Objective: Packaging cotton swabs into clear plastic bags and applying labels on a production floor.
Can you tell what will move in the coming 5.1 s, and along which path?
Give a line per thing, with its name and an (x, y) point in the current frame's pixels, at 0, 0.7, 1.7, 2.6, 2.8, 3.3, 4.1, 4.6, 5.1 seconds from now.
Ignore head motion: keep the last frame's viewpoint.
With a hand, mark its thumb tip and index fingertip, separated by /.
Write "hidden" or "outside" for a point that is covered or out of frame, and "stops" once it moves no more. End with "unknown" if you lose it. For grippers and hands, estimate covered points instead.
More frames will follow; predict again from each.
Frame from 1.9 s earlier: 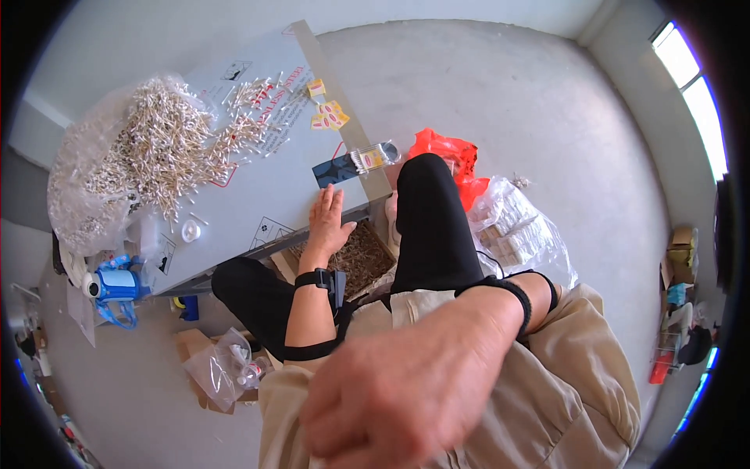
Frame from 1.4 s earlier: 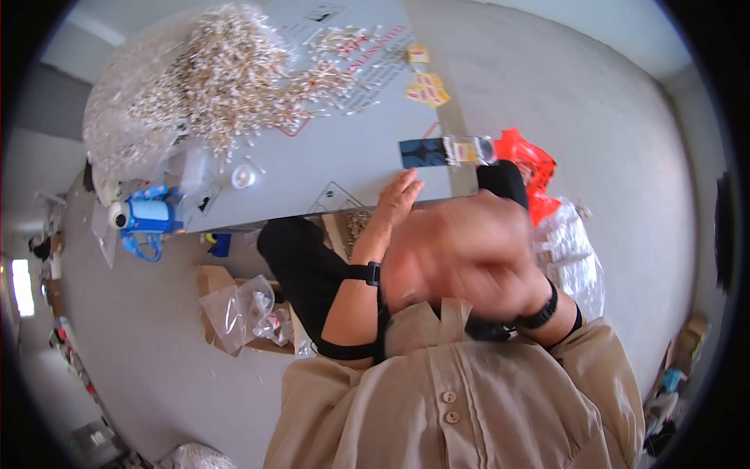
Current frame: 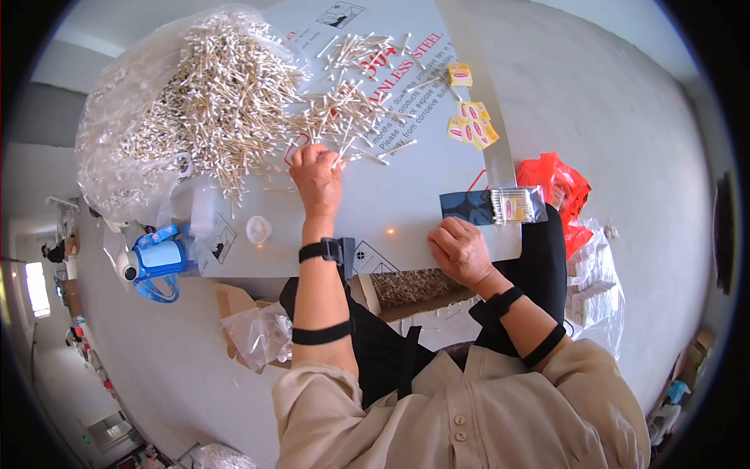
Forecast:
bunch of cotton swabs: (328, 162) (384, 211) (398, 215) (409, 207) (405, 213) (406, 216) (416, 208) (423, 204) (416, 201)
left hand: (336, 167)/(336, 159) (403, 208)/(401, 201) (385, 195)/(381, 185) (422, 225)/(383, 181) (417, 228)/(380, 181) (419, 227)/(388, 187) (429, 225)/(403, 188) (433, 216)/(409, 170) (424, 218)/(407, 180)
right hand: (436, 243)/(438, 240) (397, 188)/(401, 184) (415, 217)/(412, 207) (438, 217)/(427, 188) (429, 222)/(424, 204) (427, 219)/(427, 209) (416, 192)/(415, 190) (450, 220)/(454, 208) (472, 184)/(471, 177)

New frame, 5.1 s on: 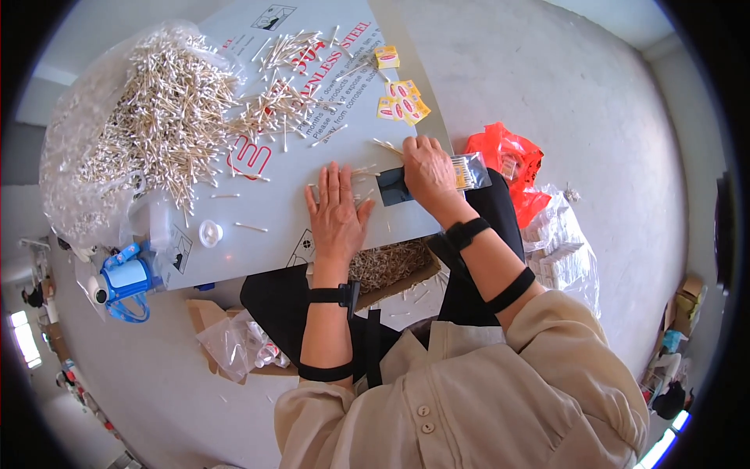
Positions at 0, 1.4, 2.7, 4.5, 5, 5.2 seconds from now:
single cotton swab: hidden hidden hidden (349, 182) (354, 250) hidden
left hand: (367, 201)/(344, 166) (356, 184)/(324, 155) (350, 206)/(347, 194) (333, 191)/(330, 191) (347, 238)/(343, 237) (334, 205)/(330, 196)
right hand: (411, 161)/(408, 154) (385, 152)/(380, 137) (392, 205)/(393, 197) (389, 193)/(387, 182) (404, 185)/(401, 168) (402, 180)/(401, 162)

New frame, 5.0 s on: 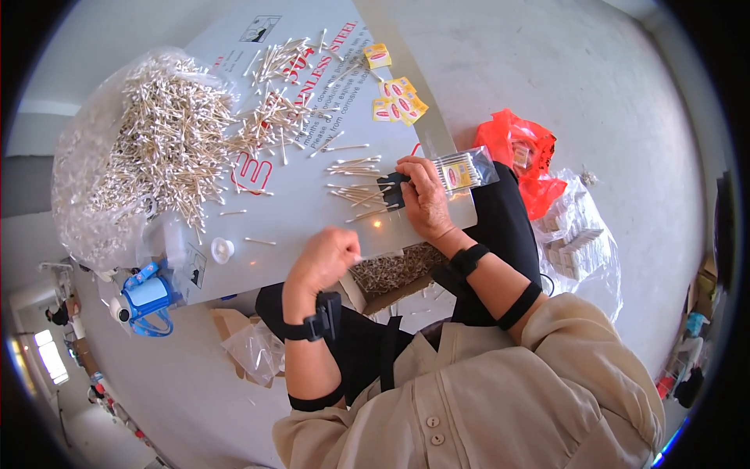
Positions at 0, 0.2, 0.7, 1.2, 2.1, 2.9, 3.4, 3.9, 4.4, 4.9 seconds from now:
left hand: (353, 247)/(349, 245) (338, 214)/(334, 205) (338, 185)/(335, 180) (337, 187)/(337, 184) (379, 192)/(351, 154) (334, 190)/(315, 173) (358, 211)/(356, 209) (369, 221)/(364, 212) (363, 215)/(360, 213) (365, 224)/(361, 219)
right hand: (407, 188)/(401, 171) (404, 183)/(402, 165) (403, 180)/(401, 162) (403, 180)/(401, 165) (394, 164)/(388, 151) (386, 154)/(378, 141) (401, 163)/(398, 158) stops

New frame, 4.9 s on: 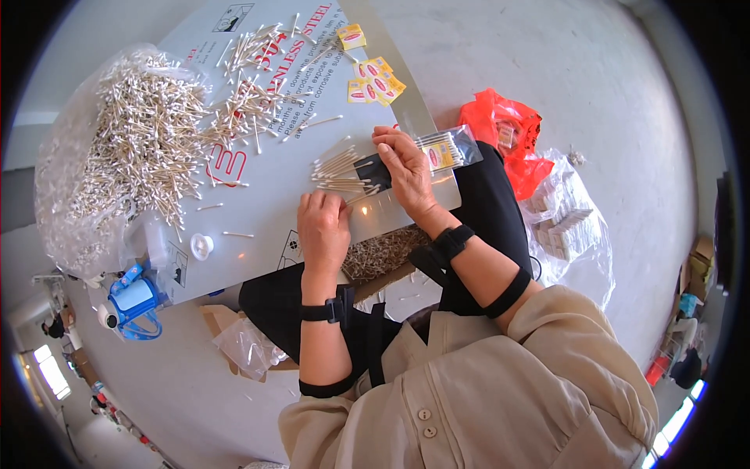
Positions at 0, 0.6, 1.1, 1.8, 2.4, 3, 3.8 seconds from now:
bunch of cotton swabs: (341, 175) (345, 176) (353, 179) (362, 177) (358, 183) stops
left hand: (345, 210)/(341, 205) (313, 182)/(293, 163) (334, 163)/(334, 150) (378, 195)/(345, 154) (333, 184)/(334, 175) (332, 174)/(333, 168) (334, 163)/(333, 161)

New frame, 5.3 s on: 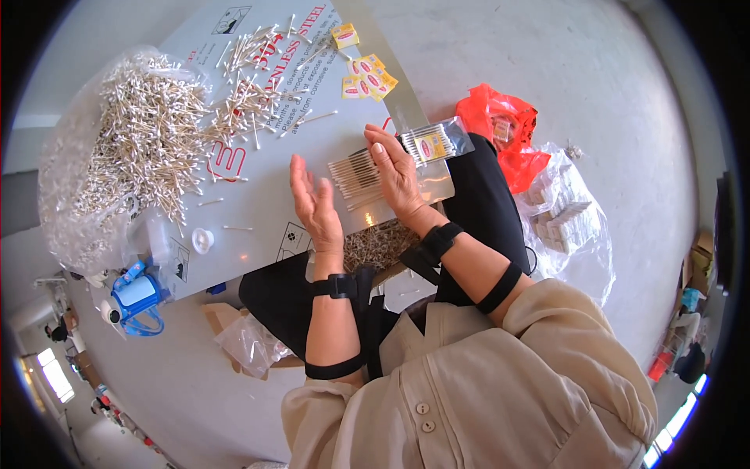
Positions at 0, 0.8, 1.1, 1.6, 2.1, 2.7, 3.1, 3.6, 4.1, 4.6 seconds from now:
left hand: (324, 179)/(298, 156) (322, 167)/(302, 145) (302, 179)/(291, 156) (376, 205)/(344, 162) unknown
right hand: (375, 144)/(366, 133) (369, 150)/(362, 132) (380, 142)/(367, 129) (390, 175)/(390, 172) (388, 179)/(388, 179) (388, 176)/(387, 173) (384, 171)/(380, 164) (382, 170)/(379, 165) (379, 163)/(376, 164) (370, 158)/(373, 159)

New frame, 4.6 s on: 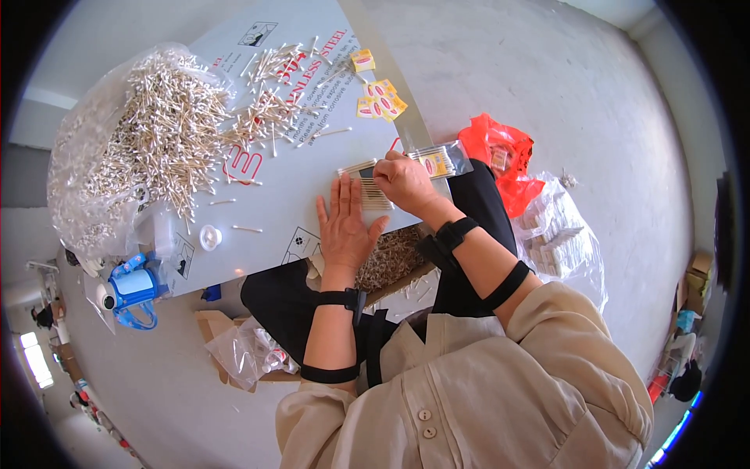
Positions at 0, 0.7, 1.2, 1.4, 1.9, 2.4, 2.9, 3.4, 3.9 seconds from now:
bunch of cotton swabs: (370, 191) (371, 193) (371, 194) (369, 188) (384, 178) (399, 173) (405, 171) stops
small bunch of a few cotton swabs: (357, 166) (350, 148) stops
right hand: (378, 175)/(379, 176) (373, 157)/(373, 153) (391, 208)/(373, 186) (392, 202)/(373, 180) (408, 187)/(387, 171) (420, 185)/(410, 153) (420, 185)/(422, 144) (419, 184)/(422, 144) (450, 140)/(441, 133)

